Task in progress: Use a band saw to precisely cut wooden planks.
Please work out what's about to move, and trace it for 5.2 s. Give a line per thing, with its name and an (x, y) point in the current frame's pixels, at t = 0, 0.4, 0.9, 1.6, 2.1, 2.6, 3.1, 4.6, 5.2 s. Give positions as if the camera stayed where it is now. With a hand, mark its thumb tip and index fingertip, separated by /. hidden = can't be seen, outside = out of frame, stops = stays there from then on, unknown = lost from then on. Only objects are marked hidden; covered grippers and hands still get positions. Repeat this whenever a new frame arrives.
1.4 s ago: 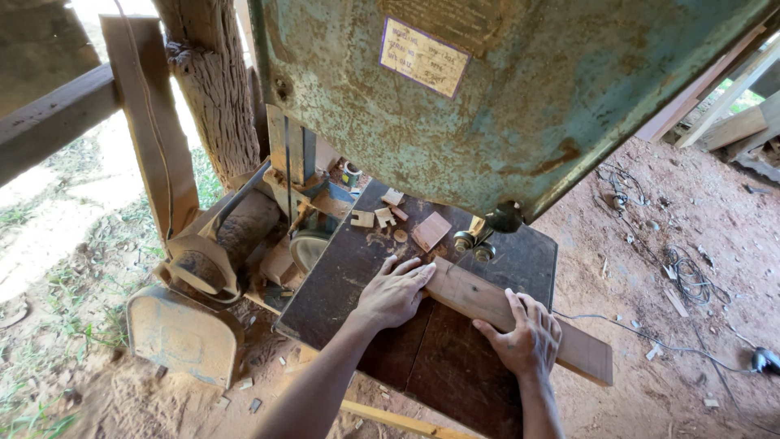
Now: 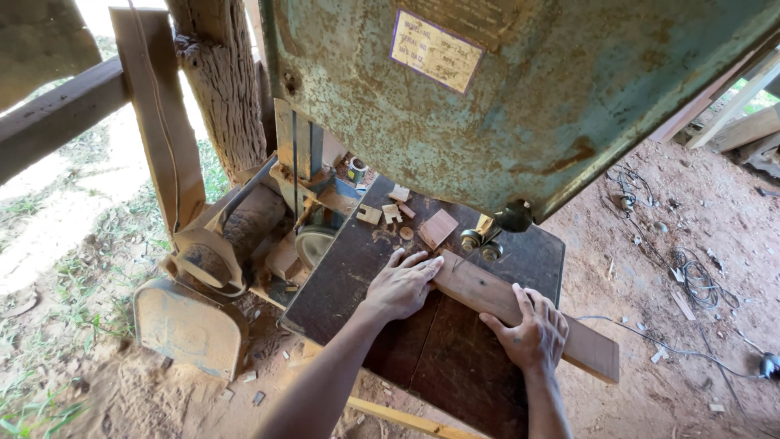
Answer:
reddish-brown wooden plank with a knot: (524, 315) (524, 314) (526, 313) (526, 311) (528, 310) (531, 310) (538, 312) (528, 387) (525, 353)
left hand: (429, 286)/(439, 258) (431, 284)/(440, 258) (431, 283)/(440, 257) (431, 280)/(441, 254) (432, 279)/(443, 253) (434, 277)/(444, 251) (437, 268)/(443, 243) (427, 357)/(428, 318) (425, 322)/(434, 289)
right hand: (481, 317)/(518, 286) (483, 315)/(518, 284) (483, 314)/(519, 283) (483, 313)/(519, 282) (484, 310)/(521, 280) (486, 309)/(523, 278) (489, 307)/(526, 277) (514, 412)/(499, 358) (480, 353)/(505, 318)

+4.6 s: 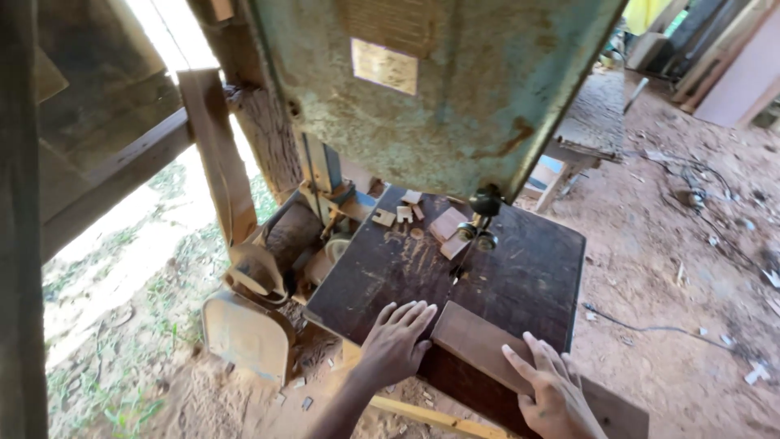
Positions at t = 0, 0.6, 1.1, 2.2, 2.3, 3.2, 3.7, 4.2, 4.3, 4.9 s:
reddish-brown wooden plank with a knot: (537, 377) (528, 340) (527, 334) (527, 331) (528, 330) (528, 326) (528, 325) stops
left hand: (428, 343)/(429, 306) (429, 312)/(438, 282) (429, 305)/(443, 277) (429, 302)/(443, 275) (429, 301)/(443, 275) (428, 299)/(442, 272) (430, 298)/(444, 272) stops
right hand: (524, 402)/(506, 348) (484, 342)/(507, 307) (483, 336)/(508, 303) (483, 333)/(508, 302) (483, 333)/(508, 302) (484, 330)/(509, 298) (485, 329)/(509, 297) stops

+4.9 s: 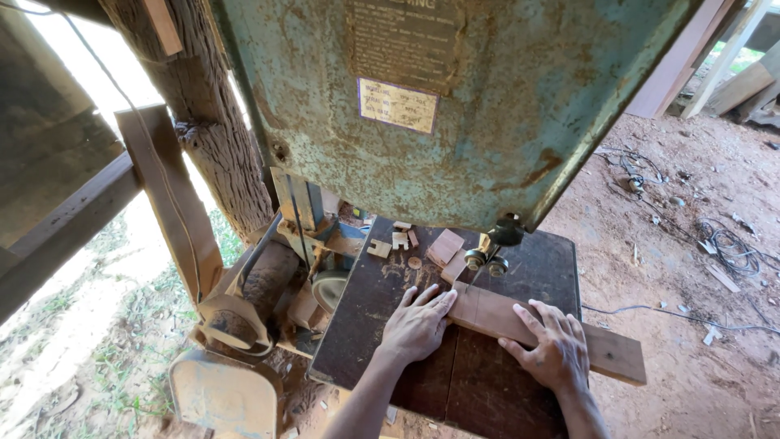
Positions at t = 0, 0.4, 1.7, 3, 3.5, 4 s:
left hand: (444, 320)/(451, 291) (444, 318)/(451, 290) (443, 313)/(452, 285) (447, 308)/(454, 281) stops

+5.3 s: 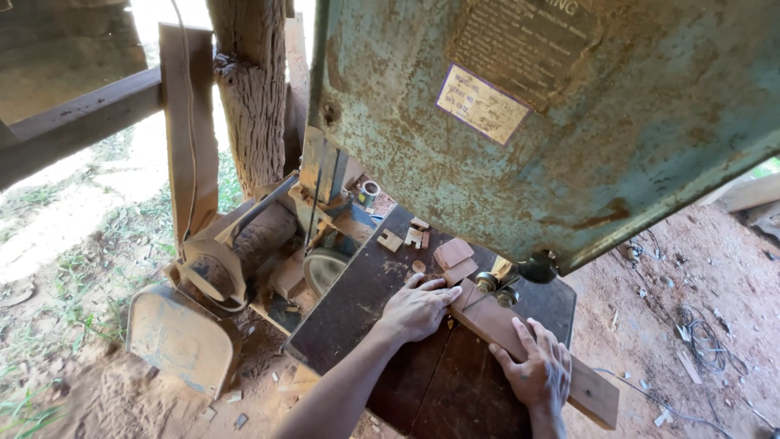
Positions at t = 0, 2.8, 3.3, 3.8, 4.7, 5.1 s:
reddish-brown wooden plank with a knot: (533, 354) outside outside outside hidden hidden
right hand: (493, 347)/(518, 320) outside outside outside outside/(489, 424) outside/(506, 409)

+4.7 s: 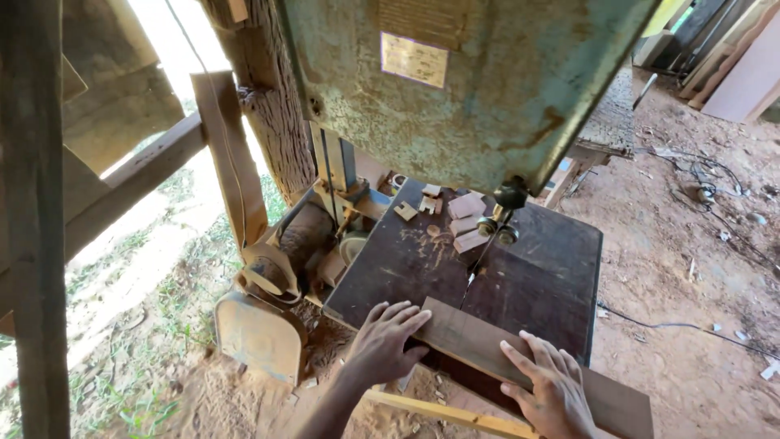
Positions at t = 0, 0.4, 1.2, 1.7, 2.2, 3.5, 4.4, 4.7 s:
long brown wooden plank: (534, 368) (527, 333) (527, 300) (525, 297) (521, 294) (514, 292) stops
left hand: (425, 349)/(424, 309) (432, 322)/(442, 291) (450, 297)/(456, 264) (450, 297)/(456, 265) (450, 294)/(456, 262) stops
right hand: (504, 387)/(505, 340) (494, 364)/(518, 323) (506, 330)/(530, 299) (507, 328)/(532, 299) (506, 327)/(531, 298) (506, 325)/(532, 294) stops

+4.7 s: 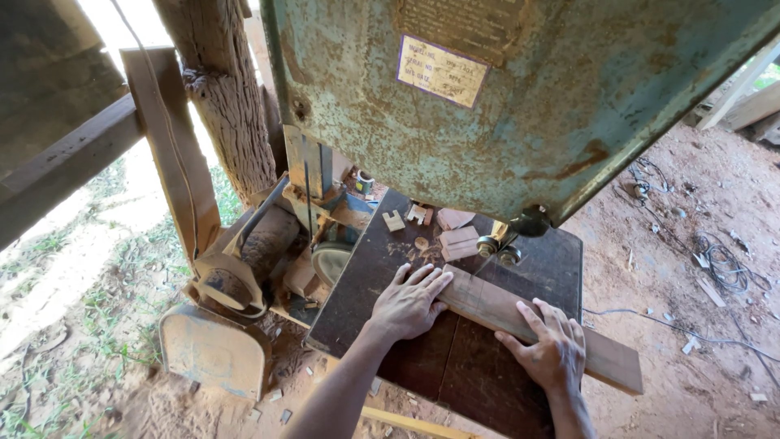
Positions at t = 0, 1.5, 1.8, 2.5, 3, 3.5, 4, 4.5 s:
long brown wooden plank: (539, 328) (538, 321) (540, 320) (538, 317) (538, 313) (539, 310) stops
right hand: (498, 337)/(522, 305) (498, 330)/(523, 298) (501, 328)/(524, 297) (498, 324)/(521, 293) (500, 320)/(523, 290) stops

